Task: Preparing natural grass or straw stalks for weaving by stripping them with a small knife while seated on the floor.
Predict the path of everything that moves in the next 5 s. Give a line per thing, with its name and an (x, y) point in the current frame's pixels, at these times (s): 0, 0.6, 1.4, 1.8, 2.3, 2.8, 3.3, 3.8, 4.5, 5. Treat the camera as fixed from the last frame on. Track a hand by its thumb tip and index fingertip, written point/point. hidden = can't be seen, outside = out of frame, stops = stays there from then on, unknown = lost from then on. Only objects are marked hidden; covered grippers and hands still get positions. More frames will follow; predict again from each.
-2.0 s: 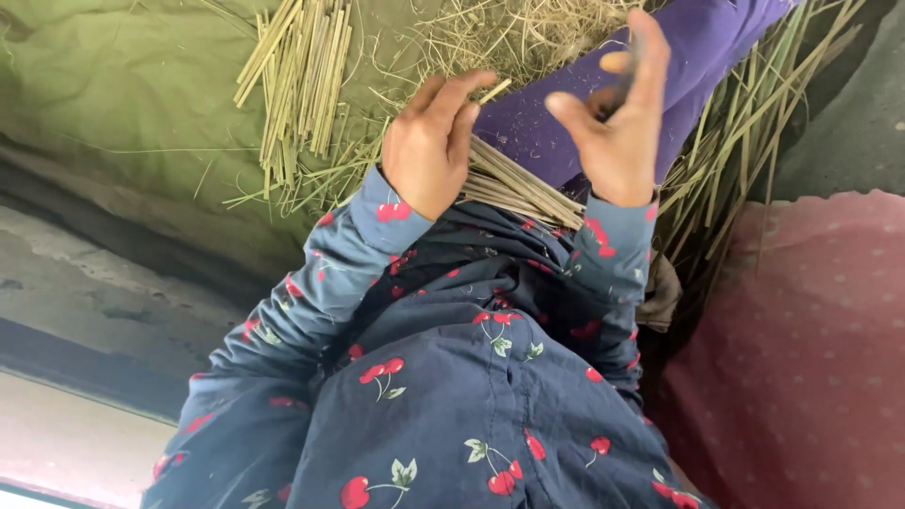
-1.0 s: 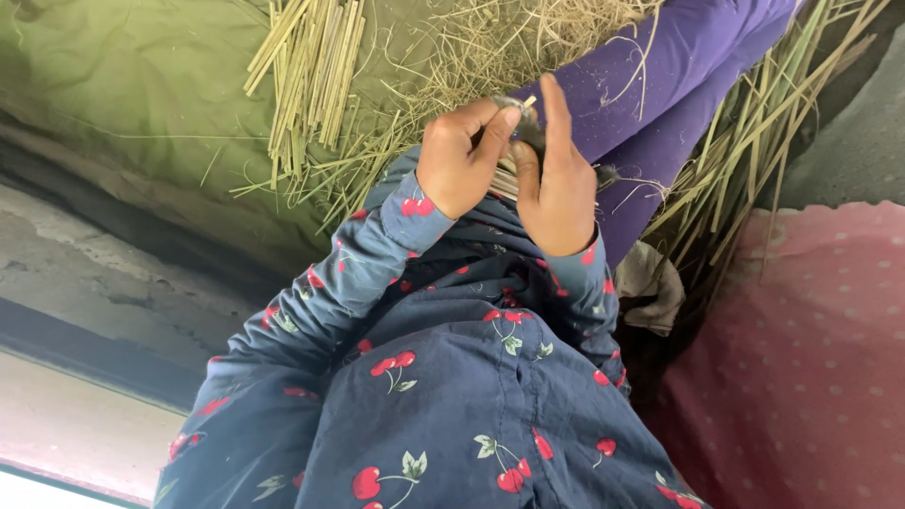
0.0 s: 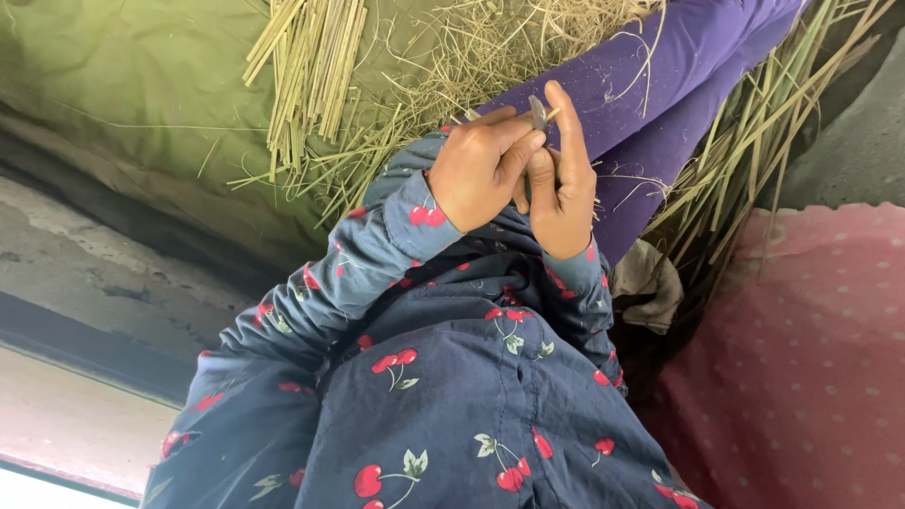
small knife with dark handle: (539, 127) (542, 132) (529, 121) (525, 125) (526, 131) (524, 133) (541, 130) (545, 127) (584, 124) (557, 142)
thin straw stalk: (523, 127) (507, 138) (510, 125) (506, 129) (491, 144) (505, 135) (455, 162) (360, 185) hidden hidden
left hand: (529, 141)/(536, 141) (532, 140)/(535, 150) (523, 134)/(530, 123) (519, 139)/(524, 134) (519, 131)/(517, 149) (521, 148)/(520, 161) (527, 138)/(517, 128) (394, 127)/(391, 112) (470, 136)/(482, 139) (456, 142)/(477, 116)
right hand: (535, 146)/(556, 90) (541, 151)/(542, 104) (524, 149)/(553, 92) (522, 158)/(548, 95) (526, 150)/(534, 107) (524, 165)/(545, 102) (537, 153)/(544, 108) (545, 156)/(549, 115) (577, 152)/(577, 114) (534, 179)/(549, 123)

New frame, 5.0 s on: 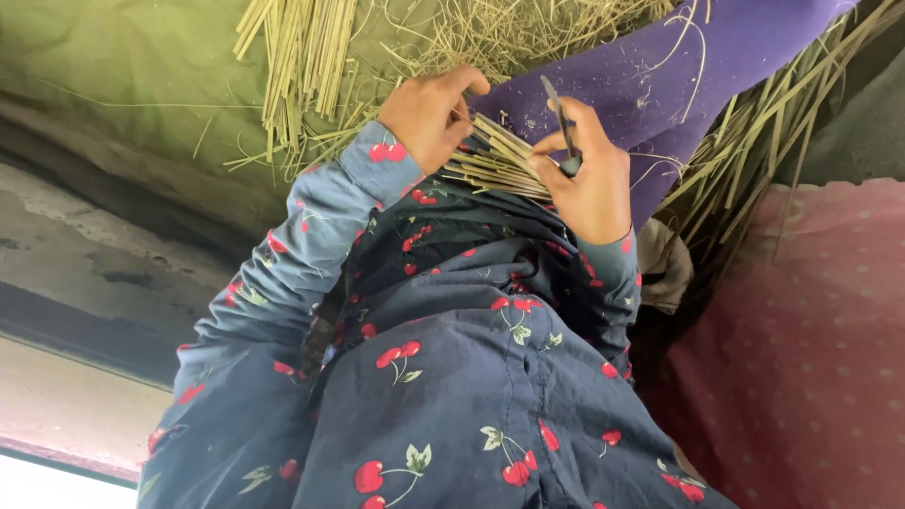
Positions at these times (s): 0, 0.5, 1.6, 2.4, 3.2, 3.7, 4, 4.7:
small knife with dark handle: (563, 124) (562, 127) (532, 220) (478, 154) (467, 155) (478, 134) (559, 92) (467, 149)
thin straw stalk: (501, 134) hidden (485, 53) (537, 94) (530, 80) (538, 79) (537, 116) (516, 99)
left hand: (456, 125)/(478, 96) (459, 107)/(466, 98) (389, 147)/(377, 159) (448, 178)/(447, 177) (426, 166)/(420, 169) (458, 159)/(448, 177) (455, 174)/(452, 186) (450, 166)/(449, 186)
right hand: (538, 164)/(555, 104) (544, 168)/(555, 111) (527, 158)/(515, 163) (485, 164)/(480, 163) (479, 171)/(479, 161) (490, 146)/(479, 128) (564, 97)/(557, 78) (486, 151)/(466, 136)

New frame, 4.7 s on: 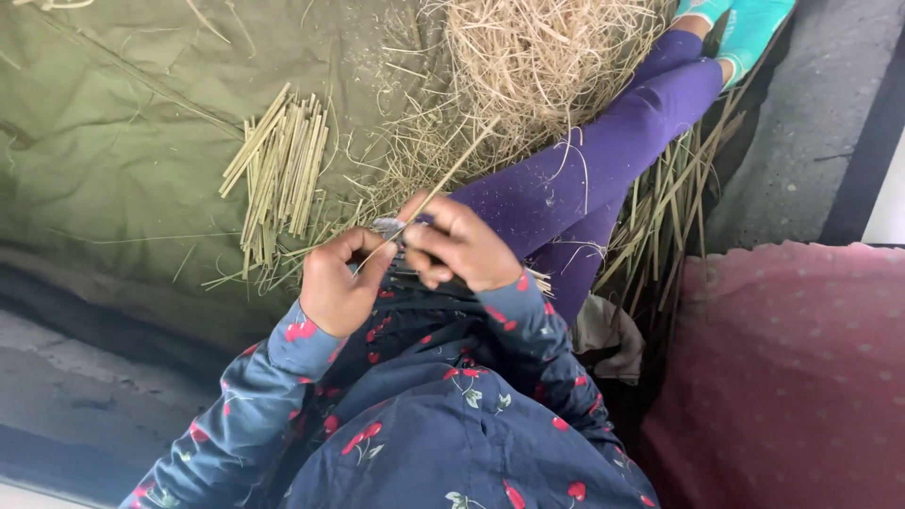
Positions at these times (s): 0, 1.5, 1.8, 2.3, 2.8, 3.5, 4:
small knife with dark handle: (397, 232) (542, 192) (419, 227) (472, 178) (495, 233) (541, 202) (410, 227)
thin straw stalk: (431, 194) (455, 195) (442, 186) (452, 197) (432, 186) (463, 201) (445, 176)
right hand: (412, 232)/(395, 222) (540, 133)/(536, 123) (432, 228)/(409, 214) (478, 181)/(471, 166) (483, 173)/(468, 145) (554, 139)/(564, 105) (421, 230)/(402, 212)

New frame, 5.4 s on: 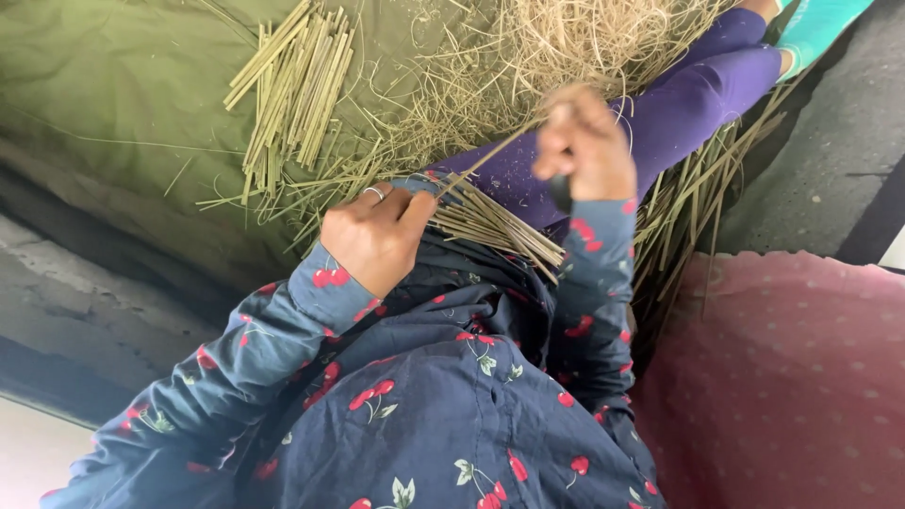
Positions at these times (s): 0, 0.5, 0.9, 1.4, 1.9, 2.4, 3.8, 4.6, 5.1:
small knife with dark handle: (560, 177) (514, 171) (488, 202) (496, 212) (455, 178) (434, 199) (471, 163) (430, 182) (585, 144)
thin straw stalk: (488, 157) (460, 155) (477, 142) (454, 126) (473, 136) (489, 156) (490, 150) (471, 140) (470, 142)
left hand: (411, 213)/(423, 198) (416, 169)/(404, 134) (441, 204)/(444, 182) (423, 186)/(427, 184) (426, 190)/(430, 193) (432, 202)/(432, 214) (429, 206)/(443, 211) (423, 197)/(419, 198) (420, 200)/(415, 204)
right hand: (554, 116)/(554, 103) (472, 176)/(478, 178) (482, 147)/(468, 137) (530, 161)/(493, 176) (460, 182)/(441, 171) (444, 207)/(437, 192) (479, 176)/(475, 155) (438, 191)/(426, 177) (595, 75)/(587, 64)

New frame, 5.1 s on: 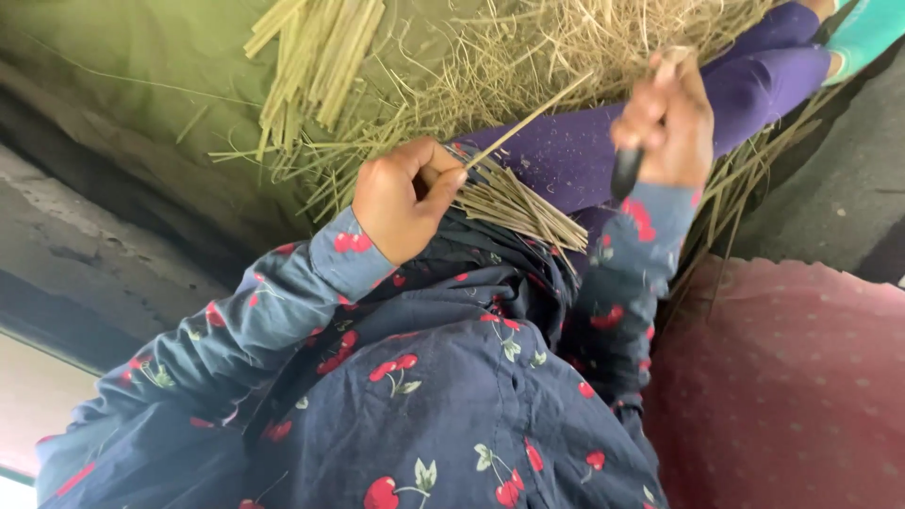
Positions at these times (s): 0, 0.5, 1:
small knife with dark handle: (635, 141) (479, 155) (597, 193)
right hand: (660, 69)/(654, 55) (491, 164)/(482, 146) (601, 121)/(593, 78)

